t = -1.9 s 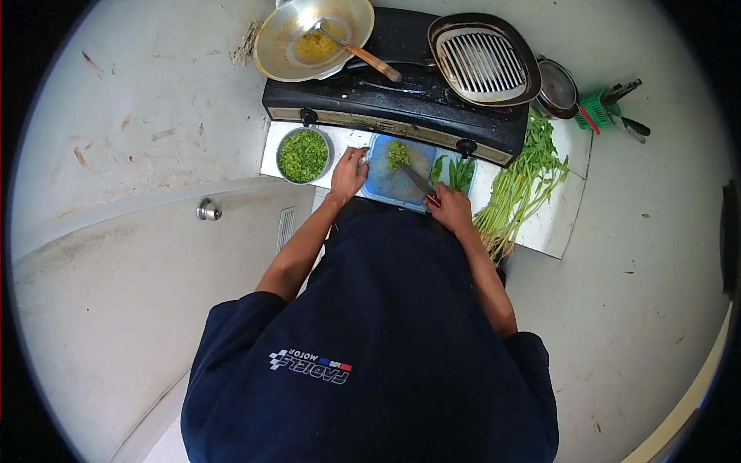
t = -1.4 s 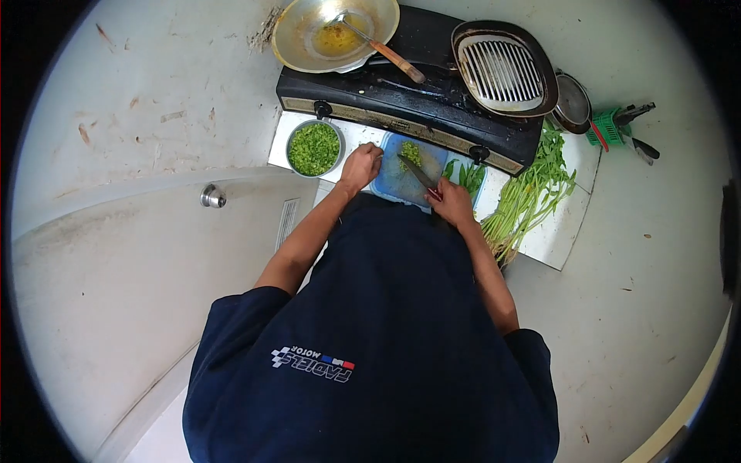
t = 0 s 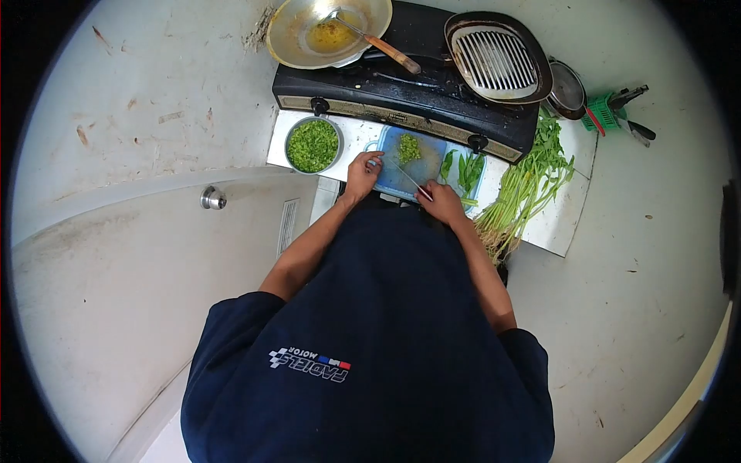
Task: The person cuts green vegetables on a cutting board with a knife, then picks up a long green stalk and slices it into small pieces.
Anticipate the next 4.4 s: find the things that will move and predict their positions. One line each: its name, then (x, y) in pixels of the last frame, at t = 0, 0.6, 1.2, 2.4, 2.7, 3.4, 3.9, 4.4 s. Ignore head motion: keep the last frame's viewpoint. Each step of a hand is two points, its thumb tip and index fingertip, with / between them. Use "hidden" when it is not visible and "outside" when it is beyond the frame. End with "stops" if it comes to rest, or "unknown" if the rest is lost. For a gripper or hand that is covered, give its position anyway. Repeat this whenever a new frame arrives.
kitchen knife with red handle: (415, 183) (414, 176) (410, 169) (420, 156) (432, 172) (426, 162) (419, 165) (433, 178)
left hand: (377, 166)/(383, 153) (369, 160)/(373, 148) (372, 148)/(379, 139) (380, 141)/(387, 137) (379, 141)/(387, 137) (379, 146)/(389, 139) (380, 165)/(408, 154) (383, 156)/(410, 143)
right hand: (416, 195)/(429, 193) (413, 185)/(424, 186) (406, 180)/(418, 186) (427, 168)/(437, 164) (440, 181)/(449, 178) (440, 173)/(446, 165) (428, 183)/(436, 174) (440, 199)/(448, 193)

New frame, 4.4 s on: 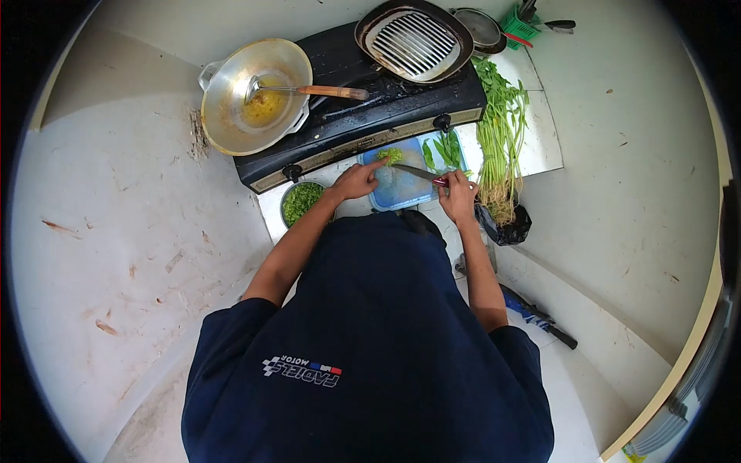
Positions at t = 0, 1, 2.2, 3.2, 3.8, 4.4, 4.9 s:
kitchen knife with red handle: (425, 175) (483, 208) (492, 191) (425, 179) (425, 183) (422, 180) (417, 184)
long green stalk: (467, 174) (483, 175) (492, 176) (400, 190) stops
left hand: (374, 182)/(389, 157) (453, 180)/(457, 169) (461, 181)/(461, 173) (394, 193)/(385, 184) (390, 191)/(389, 181) stops
right hand: (441, 188)/(445, 179) (483, 221)/(486, 221) (499, 209)/(500, 206) (441, 190)/(445, 187) (441, 193)/(444, 188) (436, 188)/(439, 183) (431, 196)/(434, 187)

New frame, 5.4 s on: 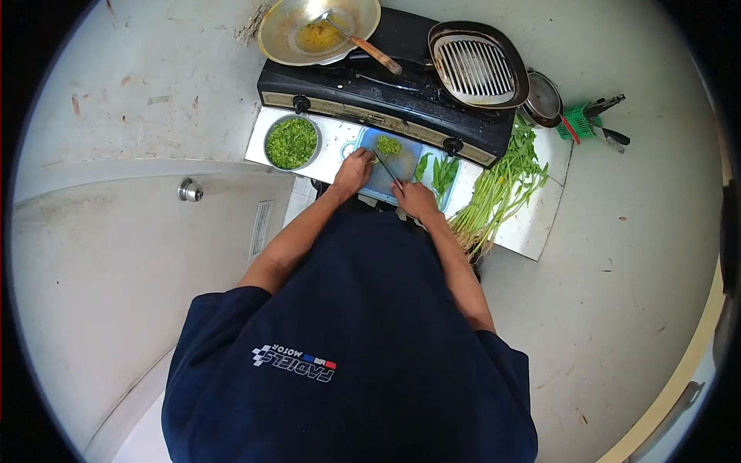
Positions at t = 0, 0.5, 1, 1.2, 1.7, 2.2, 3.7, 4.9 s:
right hand: (394, 189)/(403, 191) (388, 188)/(399, 194) (384, 178)/(396, 186) (382, 178)/(393, 186) (384, 181)/(393, 189) (383, 184)/(394, 191) (377, 187)/(388, 197) (372, 182)/(383, 191)

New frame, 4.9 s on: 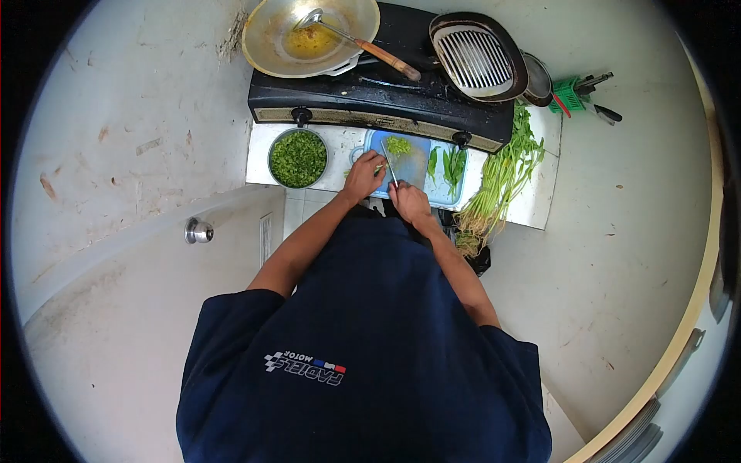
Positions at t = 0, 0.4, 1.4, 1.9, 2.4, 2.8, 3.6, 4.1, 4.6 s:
kitchen knife with red handle: (391, 169) (389, 167) (397, 171) (393, 177) (389, 176) (391, 178) (399, 172) (410, 182) (404, 171)
right hand: (391, 186)/(401, 192) (388, 183)/(399, 191) (399, 188)/(410, 192) (394, 194)/(406, 199) (392, 191)/(404, 196) (394, 194)/(406, 198) (402, 185)/(414, 186) (418, 193)/(427, 191) (411, 185)/(420, 184)

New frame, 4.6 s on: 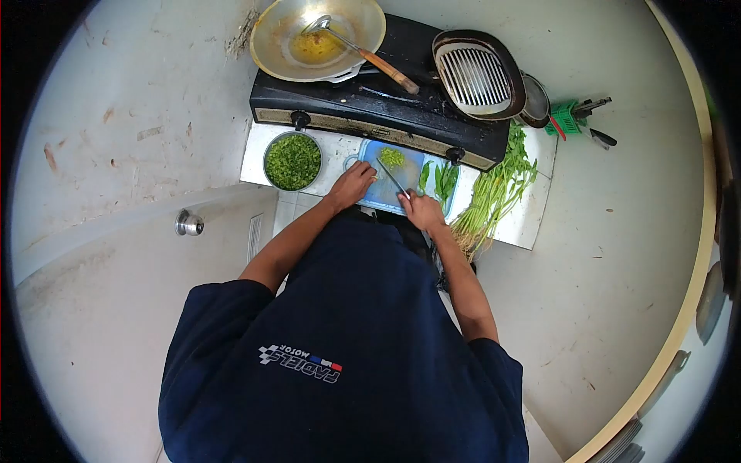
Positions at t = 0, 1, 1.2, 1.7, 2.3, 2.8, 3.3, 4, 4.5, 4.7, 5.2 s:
kitchen knife with red handle: (396, 183) (382, 181) (382, 183) (382, 185) (382, 186) (384, 189) (385, 179) (378, 177) (379, 179) stops
right hand: (401, 197)/(410, 197) (381, 194)/(390, 201) (383, 198)/(391, 205) (382, 197)/(391, 205) (383, 200)/(391, 206) (384, 204)/(392, 210) (386, 196)/(395, 203) (379, 192)/(388, 199) (379, 192)/(388, 199) (383, 198)/(391, 204) (382, 199)/(391, 203)

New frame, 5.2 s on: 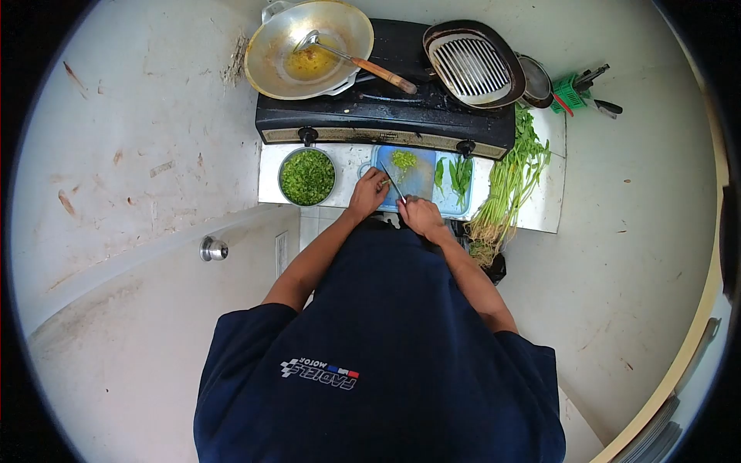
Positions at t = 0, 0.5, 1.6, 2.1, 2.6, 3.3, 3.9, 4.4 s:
kitchen knife with red handle: (396, 188) (393, 184) (409, 179) (398, 191) (394, 188) (397, 192) (402, 192) (409, 178)
right hand: (400, 202)/(410, 205) (396, 199)/(404, 204) (414, 192)/(425, 192) (402, 205)/(412, 208) (397, 202)/(407, 208) (399, 207)/(411, 211) (408, 206)/(420, 208) (416, 192)/(427, 194)

